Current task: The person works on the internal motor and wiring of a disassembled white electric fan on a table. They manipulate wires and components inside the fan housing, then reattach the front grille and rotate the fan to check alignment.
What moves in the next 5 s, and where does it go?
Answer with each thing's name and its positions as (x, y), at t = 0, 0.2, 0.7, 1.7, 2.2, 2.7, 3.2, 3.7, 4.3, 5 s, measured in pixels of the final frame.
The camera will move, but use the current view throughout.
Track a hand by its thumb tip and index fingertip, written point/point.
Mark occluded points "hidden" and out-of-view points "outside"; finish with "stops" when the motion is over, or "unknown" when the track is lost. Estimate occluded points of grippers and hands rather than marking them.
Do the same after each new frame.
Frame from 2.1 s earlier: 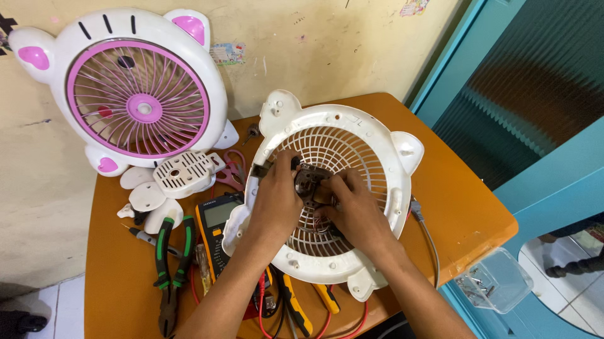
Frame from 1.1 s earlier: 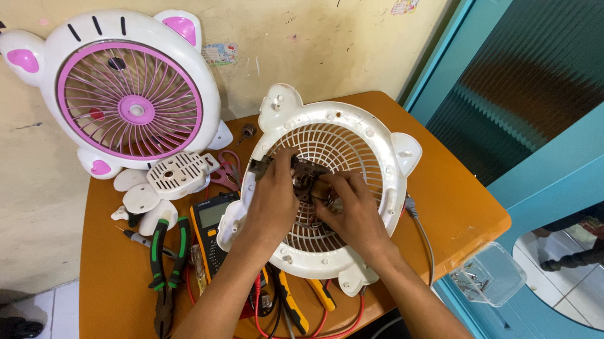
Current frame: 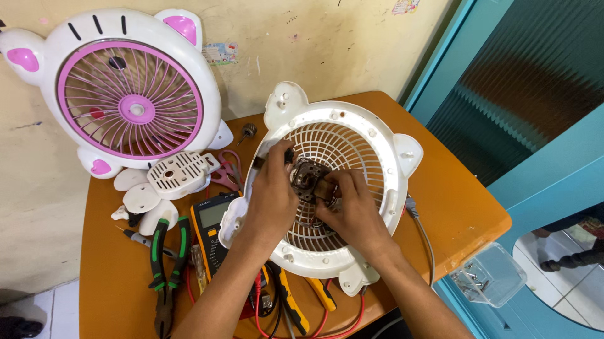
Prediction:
left hand: (285, 176)/(288, 141) (284, 179)/(288, 143) (292, 192)/(294, 151) (289, 180)/(293, 144) (287, 182)/(294, 146) (287, 186)/(294, 144) (286, 181)/(293, 141) (292, 190)/(297, 147) (294, 196)/(300, 158) (292, 194)/(299, 157)
right hand: (319, 207)/(331, 175) (321, 205)/(331, 174) (312, 205)/(330, 174) (319, 204)/(333, 178) (319, 205)/(331, 179) (319, 205)/(332, 179) (329, 195)/(347, 173) (321, 206)/(334, 179) stops

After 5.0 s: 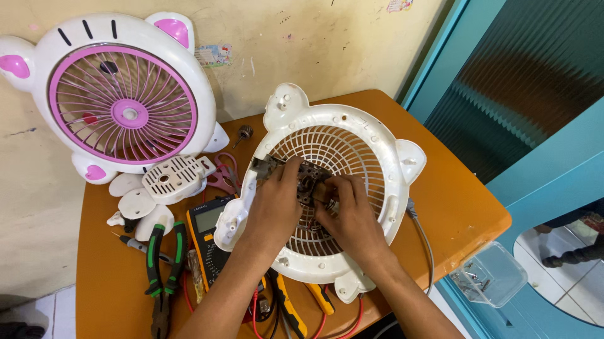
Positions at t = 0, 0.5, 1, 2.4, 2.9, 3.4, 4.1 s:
left hand: (289, 197)/(296, 159) (289, 197)/(296, 161) (287, 199)/(295, 160) (293, 174)/(294, 164) (293, 185)/(295, 171) (300, 207)/(298, 196) (287, 227)/(290, 224)

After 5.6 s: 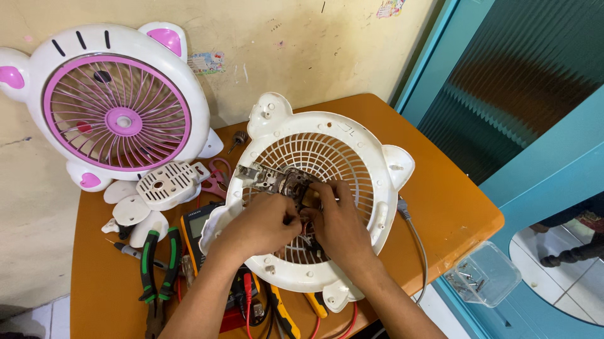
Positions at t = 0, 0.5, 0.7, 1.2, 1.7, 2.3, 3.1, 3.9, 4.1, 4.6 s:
left hand: (294, 228)/(290, 232) (284, 214)/(283, 203) (287, 187)/(290, 176) (285, 176)/(278, 160) (281, 168)/(278, 160) (280, 171)/(290, 179) (278, 168)/(298, 174) (292, 177)/(298, 176) (292, 179)/(296, 173) (287, 178)/(295, 173)
right hand: (313, 215)/(314, 185) (311, 216)/(312, 187) (313, 215)/(313, 187) (316, 211)/(319, 183) (328, 213)/(327, 182) (318, 205)/(328, 181) (313, 206)/(319, 183) (321, 209)/(320, 182) (318, 209)/(315, 181) (316, 210)/(311, 183)

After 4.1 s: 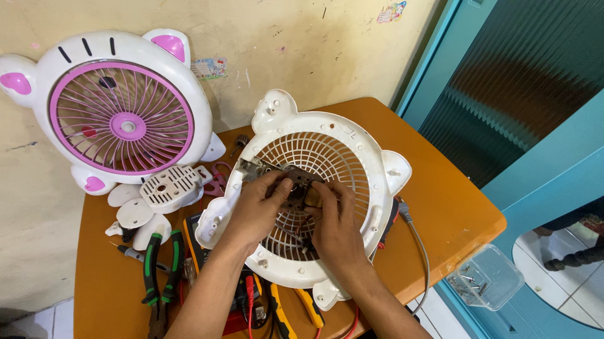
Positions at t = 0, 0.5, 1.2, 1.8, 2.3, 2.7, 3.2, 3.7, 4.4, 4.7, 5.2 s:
white rear fan housing with grille: (309, 199) (306, 199) (305, 196) (310, 191) (312, 187) (316, 185) (315, 183) (312, 182) (309, 184) stops
fan motor with copper coil and wires: (299, 188) (297, 189) (296, 187) (304, 183) (307, 182) (311, 179) (309, 176) (306, 176) (302, 177) stops
left hand: (292, 181)/(296, 176) (287, 180)/(295, 176) (287, 177)/(284, 168) (296, 178)/(293, 172) (292, 169)/(293, 165) (299, 166)/(297, 142) (302, 160)/(295, 150) (299, 156)/(295, 151) (288, 161)/(285, 148) (286, 164)/(282, 151) (283, 158)/(285, 150)
right hand: (319, 211)/(315, 183) (316, 212)/(311, 185) (317, 213)/(309, 182) (321, 223)/(315, 177) (322, 207)/(317, 170) (323, 202)/(319, 172) (321, 200)/(318, 169) (321, 194)/(316, 167) (309, 195)/(313, 172) (310, 196)/(310, 173) (307, 200)/(307, 171)

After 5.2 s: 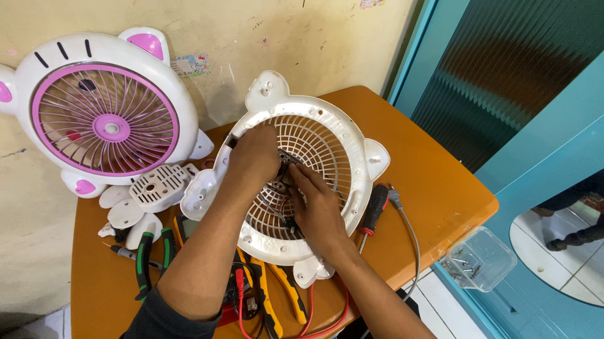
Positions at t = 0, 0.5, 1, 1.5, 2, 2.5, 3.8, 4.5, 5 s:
white rear fan housing with grille: (292, 179) (288, 178) (283, 181) (284, 179) (285, 183) (288, 185) (285, 182) (280, 172) (284, 172)
fan motor with copper coil and wires: (285, 170) (283, 171) (274, 182) (276, 180) (275, 182) (277, 183) (276, 180) (269, 171) (281, 178)
left hand: (269, 153)/(271, 144) (270, 155)/(270, 150) (274, 169)/(265, 167) (262, 168)/(258, 171) (265, 170)/(260, 170) (268, 173)/(255, 156) (264, 170)/(259, 166) (243, 180)/(231, 184) (286, 190)/(289, 179)
right hand: (293, 194)/(291, 165) (294, 191)/(294, 162) (292, 192)/(286, 168) (288, 186)/(283, 168) (286, 189)/(279, 163) (287, 191)/(282, 169) (287, 189)/(279, 162) (315, 151)/(311, 146) (299, 183)/(286, 172)

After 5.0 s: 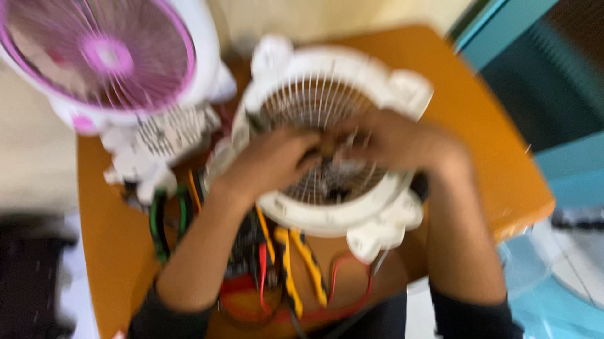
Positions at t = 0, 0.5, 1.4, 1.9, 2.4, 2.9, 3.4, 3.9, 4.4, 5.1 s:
white rear fan housing with grille: (323, 139) (317, 141) (317, 143) (314, 142) (314, 146) (311, 145) (311, 147) (306, 143) stops
fan motor with copper coil and wires: (318, 146) (312, 143) (309, 142) (308, 139) (307, 144) (303, 140) (304, 139) (298, 135) (294, 131) (297, 127)
left hand: (322, 163)/(328, 148) (299, 167)/(311, 146) (297, 175)/(298, 165) (286, 153)/(305, 148) (278, 158)/(293, 151) (256, 164)/(276, 151) (253, 173)/(290, 156) (255, 154)/(286, 145) (294, 179)/(300, 147) (295, 179)/(306, 157)
right hand: (340, 157)/(325, 137) (334, 152)/(331, 139) (348, 147)/(329, 135) (361, 145)/(347, 124) (351, 178)/(340, 163) (354, 151)/(344, 137) (336, 148)/(326, 138) (319, 160)/(306, 147) (324, 157)/(315, 153) (326, 148)/(313, 142)

